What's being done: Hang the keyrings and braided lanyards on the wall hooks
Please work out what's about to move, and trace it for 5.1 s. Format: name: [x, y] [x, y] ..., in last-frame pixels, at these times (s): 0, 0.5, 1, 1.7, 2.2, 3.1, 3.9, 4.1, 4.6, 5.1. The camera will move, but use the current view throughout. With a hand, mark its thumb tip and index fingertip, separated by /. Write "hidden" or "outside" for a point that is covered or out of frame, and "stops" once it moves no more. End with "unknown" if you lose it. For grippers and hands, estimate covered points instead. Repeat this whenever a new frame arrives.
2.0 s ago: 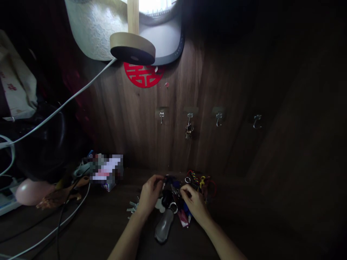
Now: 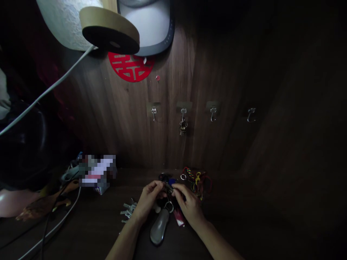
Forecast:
small keyring with brass-colored key: [168, 188] [170, 187] [172, 187] [169, 191] [171, 189] [188, 137] [183, 129] stops
left hand: [164, 184]/[165, 187] [170, 190]/[171, 184] [167, 186]/[171, 195] [167, 186]/[170, 197] [163, 182]/[172, 189] [160, 189]/[164, 190] [160, 188]/[164, 189] [160, 189]/[164, 189] [159, 189]/[164, 189] [152, 183]/[155, 181]
right hand: [176, 190]/[170, 187] [178, 187]/[175, 183] [182, 184]/[177, 181] [174, 191]/[172, 194] [178, 187]/[175, 191] [192, 134]/[191, 137] [187, 128]/[187, 133] [187, 140]/[186, 144] [183, 169]/[183, 174] [177, 187]/[177, 194]

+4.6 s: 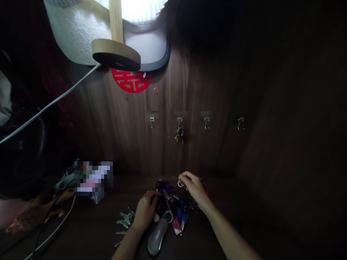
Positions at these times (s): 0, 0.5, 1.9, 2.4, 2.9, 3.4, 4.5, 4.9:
bunch of small silver keys: [126, 218] [126, 218] [127, 216] [129, 209] [157, 196] [162, 195] [166, 193] [166, 195]
left hand: [156, 196]/[161, 196] [149, 190]/[152, 188] [128, 219]/[133, 212] [132, 205]/[133, 205] [157, 187]/[155, 188] [161, 189]/[159, 192] [163, 192]/[167, 196] [162, 191]/[165, 197]
right hand: [179, 175]/[179, 180] [174, 194]/[174, 201] [173, 196]/[173, 203] [172, 196]/[172, 203] [170, 199]/[167, 198] [165, 203]/[163, 200] [174, 192]/[172, 192] [174, 195]/[171, 196]

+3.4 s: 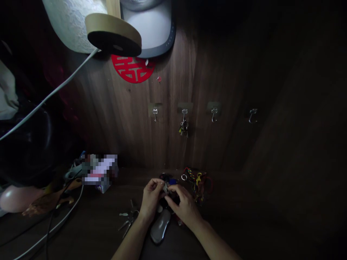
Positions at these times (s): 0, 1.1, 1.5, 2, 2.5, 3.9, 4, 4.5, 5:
bunch of small silver keys: [165, 188] [170, 186] [169, 188] [171, 192] [171, 195] [193, 150] [194, 143] [185, 127] [186, 127]
left hand: [164, 182]/[162, 185] [167, 185]/[170, 189] [166, 184]/[169, 189] [169, 186]/[169, 195] [173, 191]/[173, 199] [163, 186]/[165, 185] [163, 186]/[165, 185] stops
right hand: [169, 195]/[167, 192] [178, 186]/[176, 186] [178, 188]/[174, 189] [179, 191]/[174, 192] [175, 192]/[173, 195] [197, 143]/[195, 145] [198, 135]/[196, 137] [188, 119]/[188, 122] [187, 119]/[188, 122]

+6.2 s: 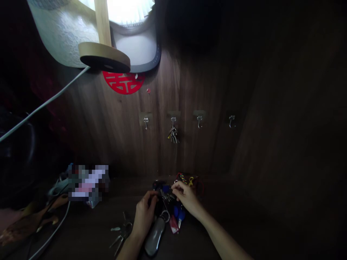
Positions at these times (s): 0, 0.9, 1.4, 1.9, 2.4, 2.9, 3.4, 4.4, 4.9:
keyring with long round-headed silver keys: [123, 232] [123, 232] [121, 232] [126, 215] [127, 206] [150, 193] [159, 196] [164, 194] [159, 198]
left hand: [156, 196]/[159, 195] [130, 190]/[132, 188] [118, 242]/[128, 217] [125, 217]/[130, 210] [127, 203]/[131, 204] [149, 189]/[150, 193] [159, 192]/[158, 195] [162, 199]/[163, 198] [158, 195]/[158, 197]
right hand: [173, 189]/[172, 190] [173, 196]/[171, 198] [171, 197]/[169, 199] [171, 196]/[170, 199] [172, 197]/[170, 199] [172, 196]/[168, 195] [163, 207]/[161, 196] [172, 194]/[172, 195] [172, 194]/[170, 198]

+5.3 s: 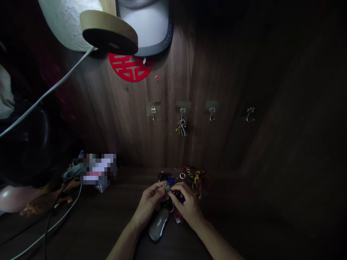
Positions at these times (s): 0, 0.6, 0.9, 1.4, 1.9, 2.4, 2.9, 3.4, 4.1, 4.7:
keyring with long round-headed silver keys: [166, 189] [168, 191] [169, 192] [169, 192] [175, 183] [176, 131] [179, 126] stops
left hand: [166, 190]/[168, 183] [170, 195]/[171, 185] [171, 194]/[171, 187] [169, 192]/[170, 188] [158, 186]/[160, 183] [157, 186]/[159, 185] [157, 187]/[159, 187] [158, 188]/[160, 187] [159, 190]/[162, 189] [159, 190]/[161, 190]
right hand: [172, 193]/[171, 193] [176, 191]/[174, 194] [178, 192]/[175, 195] [176, 190]/[174, 193] [175, 175]/[175, 180] [179, 124]/[179, 127] [182, 120]/[184, 121] [180, 124]/[183, 127] [178, 158]/[180, 160] [183, 180]/[186, 183]

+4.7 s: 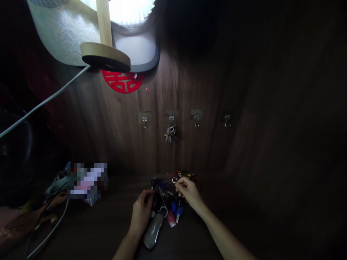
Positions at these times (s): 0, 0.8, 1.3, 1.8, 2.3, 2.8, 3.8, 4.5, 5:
black key fob: [157, 204] [157, 204] [155, 201] [141, 192] [140, 200] [140, 200] hidden hidden hidden
keyring with blue fobs: [177, 208] [177, 208] [177, 208] [177, 208] [177, 208] [173, 208] [158, 196] [165, 195] [164, 195]
left hand: [152, 196]/[155, 195] [143, 193]/[146, 188] [158, 203]/[157, 191] [144, 191]/[143, 185] [132, 191]/[132, 184] [134, 194]/[138, 183] [153, 191]/[153, 196] [157, 197]/[160, 193] [159, 191]/[162, 196]
right hand: [174, 183]/[177, 186] [176, 189]/[178, 193] [178, 190]/[178, 194] [178, 191]/[178, 194] [177, 191]/[177, 194] [166, 207]/[160, 200] [165, 204]/[159, 189] [169, 198]/[165, 189] [170, 200]/[163, 190]

